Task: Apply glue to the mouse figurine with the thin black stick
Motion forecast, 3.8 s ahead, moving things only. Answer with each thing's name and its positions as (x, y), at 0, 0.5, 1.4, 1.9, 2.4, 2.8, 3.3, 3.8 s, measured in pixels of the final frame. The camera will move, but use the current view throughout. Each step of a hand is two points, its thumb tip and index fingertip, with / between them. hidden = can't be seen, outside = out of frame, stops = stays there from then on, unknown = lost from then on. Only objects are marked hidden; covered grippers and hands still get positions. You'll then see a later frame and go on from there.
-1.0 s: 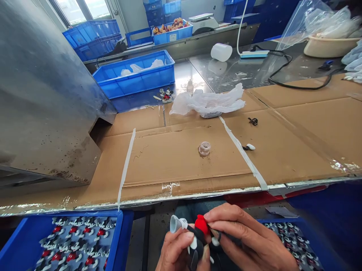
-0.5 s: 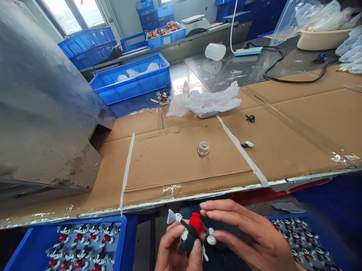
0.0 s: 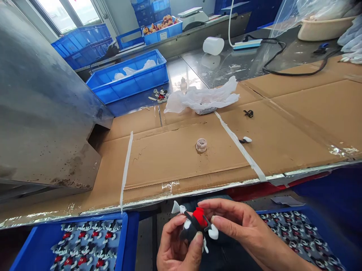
black, red and white mouse figurine: (195, 224) (197, 221) (195, 223) (198, 226) (197, 232) (197, 230) (198, 234) (191, 225)
right hand: (210, 217)/(198, 206) (209, 228)/(201, 216) (212, 224)/(205, 211) (220, 228)/(212, 222) (219, 232)/(209, 226) (220, 232)/(208, 226) (221, 234)/(209, 230) (214, 233)/(207, 217)

